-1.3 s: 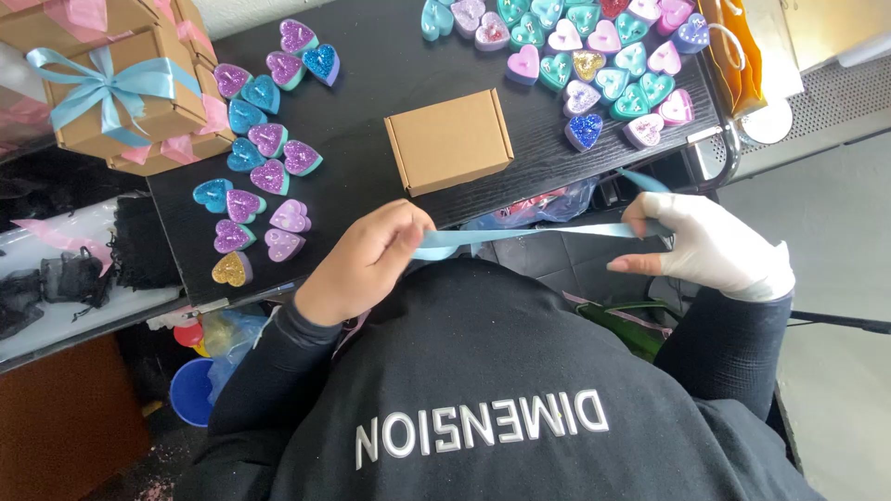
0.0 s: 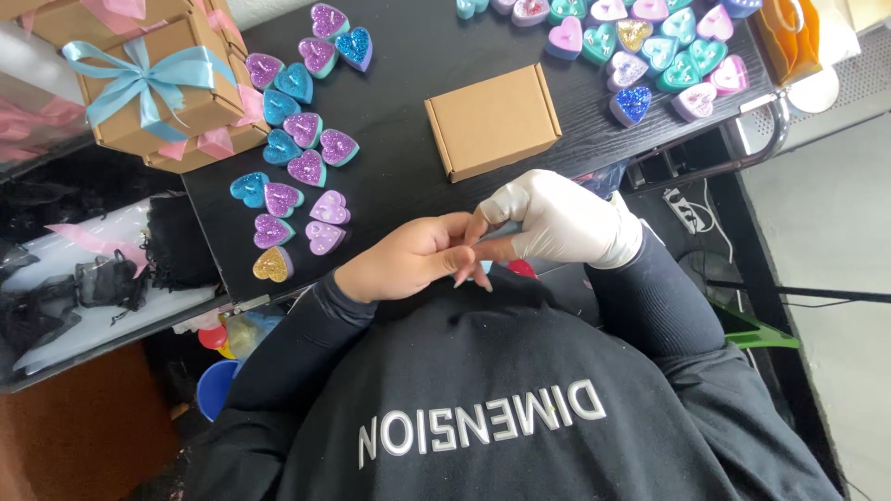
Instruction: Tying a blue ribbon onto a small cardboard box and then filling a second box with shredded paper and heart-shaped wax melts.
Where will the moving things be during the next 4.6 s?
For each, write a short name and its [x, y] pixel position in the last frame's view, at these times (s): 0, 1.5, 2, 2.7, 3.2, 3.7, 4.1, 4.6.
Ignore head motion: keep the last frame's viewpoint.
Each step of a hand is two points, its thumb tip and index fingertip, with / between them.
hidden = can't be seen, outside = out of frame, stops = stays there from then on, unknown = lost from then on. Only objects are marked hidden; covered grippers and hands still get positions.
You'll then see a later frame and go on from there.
small brown cardboard box: [493, 121] [493, 121] [493, 121] [478, 81] [502, 103] [494, 176] [466, 189] [476, 208]
light blue satin ribbon: [501, 231] [565, 154] [522, 212] [491, 211] [469, 198] [434, 238] [526, 187] [534, 208]
left hand: [466, 250]/[475, 258] [470, 231]/[469, 227] [434, 247]/[441, 278] [447, 209]/[457, 226] [444, 145]/[489, 130] [446, 183]/[480, 170] [425, 194]/[451, 181] [433, 209]/[459, 195]
right hand: [478, 259]/[476, 244] [675, 62]/[686, 92] [607, 183]/[633, 180] [494, 155]/[505, 29] [488, 185]/[555, 54] [569, 131]/[481, 116] [526, 205]/[503, 187] [520, 201]/[505, 212]

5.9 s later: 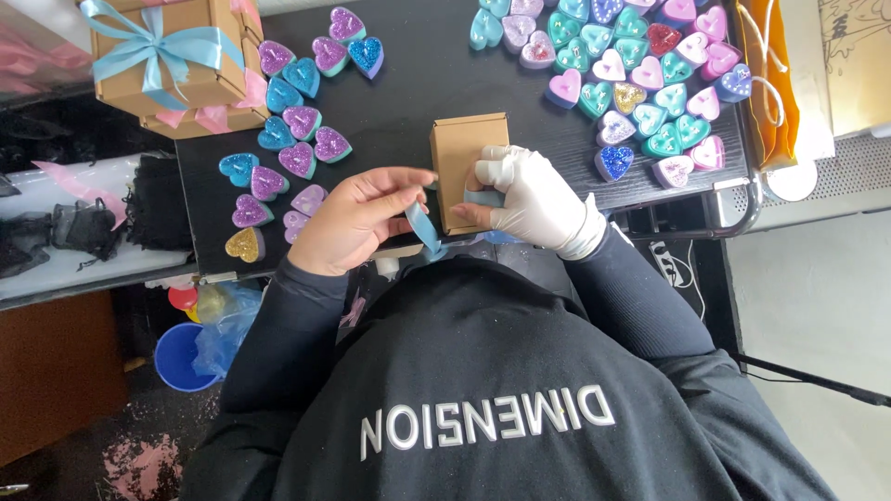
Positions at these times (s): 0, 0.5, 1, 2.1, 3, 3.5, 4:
small brown cardboard box: [469, 170] [469, 170] [469, 170] [468, 157] [451, 158] stops
light blue satin ribbon: [425, 230] [521, 179] [522, 148] [500, 152] [536, 149] [538, 144] [530, 155]
left hand: [409, 194]/[425, 178] [509, 159]/[527, 141] [500, 160]/[511, 108] [541, 230]/[541, 128] [503, 214]/[501, 143] [504, 215]/[488, 135] [500, 209]/[485, 135]
right hand: [459, 216]/[482, 195] [450, 230]/[449, 190] [494, 199]/[505, 190] [566, 135]/[565, 150] [598, 118]/[586, 139] [605, 115]/[595, 131] [602, 127]/[582, 144]

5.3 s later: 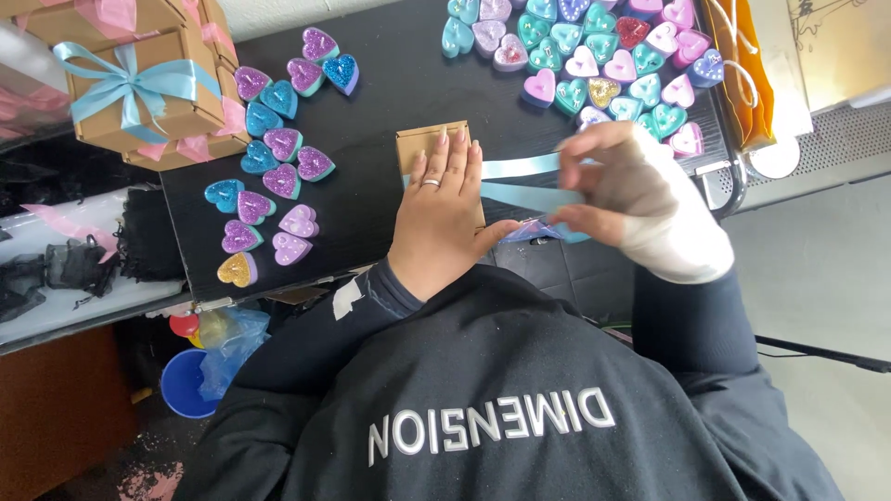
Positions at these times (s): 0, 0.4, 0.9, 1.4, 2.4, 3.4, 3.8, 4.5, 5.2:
small brown cardboard box: [437, 173] [435, 173] [435, 176] [436, 183] [447, 182] [450, 180] [452, 174] [473, 183] [480, 175]
light blue satin ribbon: [515, 181] [502, 171] [466, 217] [452, 208] [449, 178] [450, 187] [450, 179] [463, 188] [469, 185]
left hand: [517, 226]/[471, 143] [477, 186]/[475, 145] [468, 183]/[465, 132] [440, 181]/[459, 147] [437, 176]/[441, 136] [440, 171]/[448, 140] [438, 169]/[439, 140] [437, 186]/[441, 146] [436, 173]/[432, 132]
right hand: [569, 226]/[574, 153] [462, 311]/[419, 287] [478, 168]/[471, 130] [471, 159]/[485, 165] [488, 181]/[458, 148] [463, 249]/[469, 204] [489, 223]/[479, 196] [512, 204]/[529, 192] [514, 208]/[547, 178]

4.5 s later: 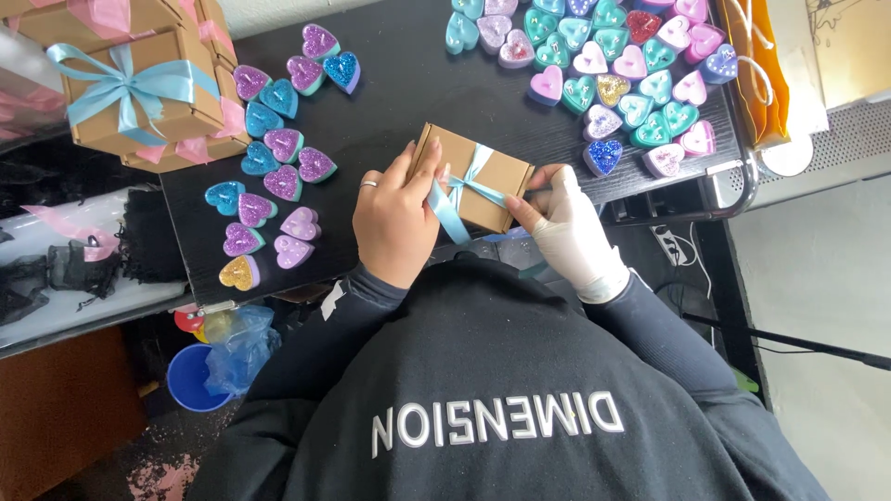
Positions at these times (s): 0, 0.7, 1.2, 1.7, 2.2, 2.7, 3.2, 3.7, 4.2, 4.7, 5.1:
small brown cardboard box: [471, 178] [477, 170] [474, 181] [498, 207] [476, 156] [449, 179] [512, 188] [449, 202] [445, 197] [457, 189] [456, 191]
light blue satin ribbon: [461, 184] [466, 181] [464, 193] [495, 218] [482, 171] [455, 191] [514, 205] [445, 212] [457, 208] [456, 175] [503, 208]
left hand: [433, 182]/[437, 141] [432, 169]/[427, 127] [424, 190]/[421, 146] [381, 190]/[431, 188] [442, 198]/[458, 209] [502, 223]/[515, 230] [394, 205]/[413, 154] [427, 215]/[385, 157] [447, 217]/[456, 188] [501, 223]/[487, 181] [501, 229]/[486, 185]
right hand: [511, 200]/[528, 187] [513, 204]/[546, 172] [509, 210]/[504, 171] [550, 224]/[524, 190] [525, 197]/[486, 166] [511, 199]/[471, 160] [577, 210]/[540, 157] [491, 215]/[481, 176] [481, 211]/[478, 177] [496, 211]/[522, 150] [545, 167]/[533, 143]

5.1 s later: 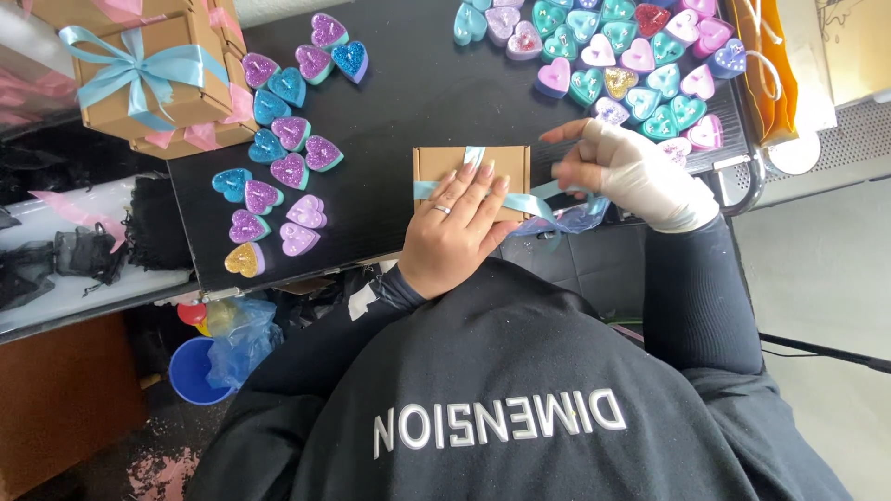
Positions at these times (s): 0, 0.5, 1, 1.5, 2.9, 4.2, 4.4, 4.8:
light blue satin ribbon: [518, 202] [520, 207] [515, 191] [504, 183] [469, 184] [460, 201] stops
left hand: [515, 223]/[501, 179] [522, 221]/[494, 165] [499, 196]/[496, 180] [491, 193]/[477, 179] [440, 180]/[413, 160] [425, 304]/[438, 255] [428, 276]/[460, 202] [450, 215]/[429, 211]
right hand: [562, 161]/[550, 137] [506, 188]/[482, 141] [565, 176]/[528, 183] [581, 148]/[582, 112] [502, 213]/[494, 197] [510, 218]/[490, 198] [512, 215]/[491, 194] [501, 212]/[497, 194]

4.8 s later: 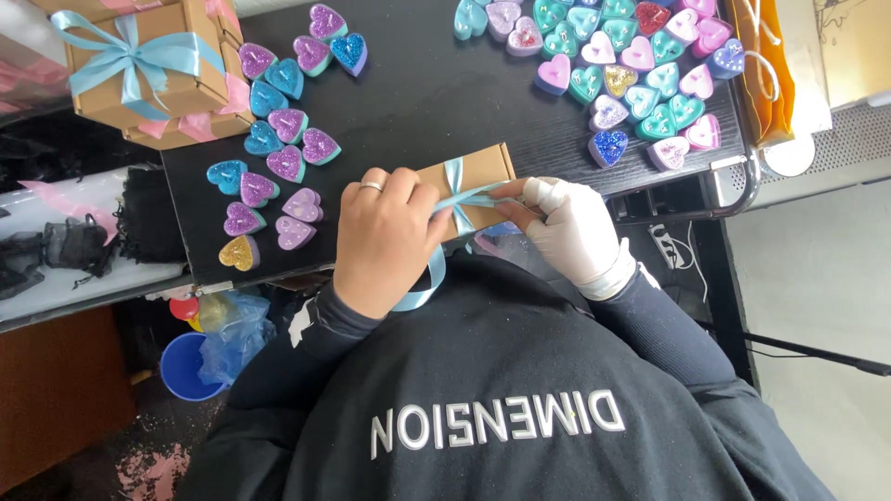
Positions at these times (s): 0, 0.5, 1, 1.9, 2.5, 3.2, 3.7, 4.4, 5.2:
small brown cardboard box: [459, 192] [463, 164] [465, 163] [468, 169] [465, 170] [463, 176] [454, 173] [454, 172] [462, 172]
light blue satin ribbon: [459, 199] [463, 171] [496, 189] [488, 178] [481, 175] [461, 178] [454, 180] [451, 172] [459, 171]
left hand: [447, 213]/[425, 209] [493, 250]/[481, 246] [471, 218]/[461, 215] [470, 232]/[454, 234] [466, 226]/[447, 226] [445, 176]/[432, 179] [419, 172]/[403, 182] [417, 145]/[388, 152] [426, 171]/[435, 159]
right hand: [497, 211]/[494, 192] [503, 186]/[530, 176] [522, 189]/[541, 154] [512, 127]/[512, 106] [501, 169]/[511, 127] [496, 172]/[503, 142] [496, 206]/[487, 130] [494, 211]/[475, 165] [507, 211]/[475, 188]

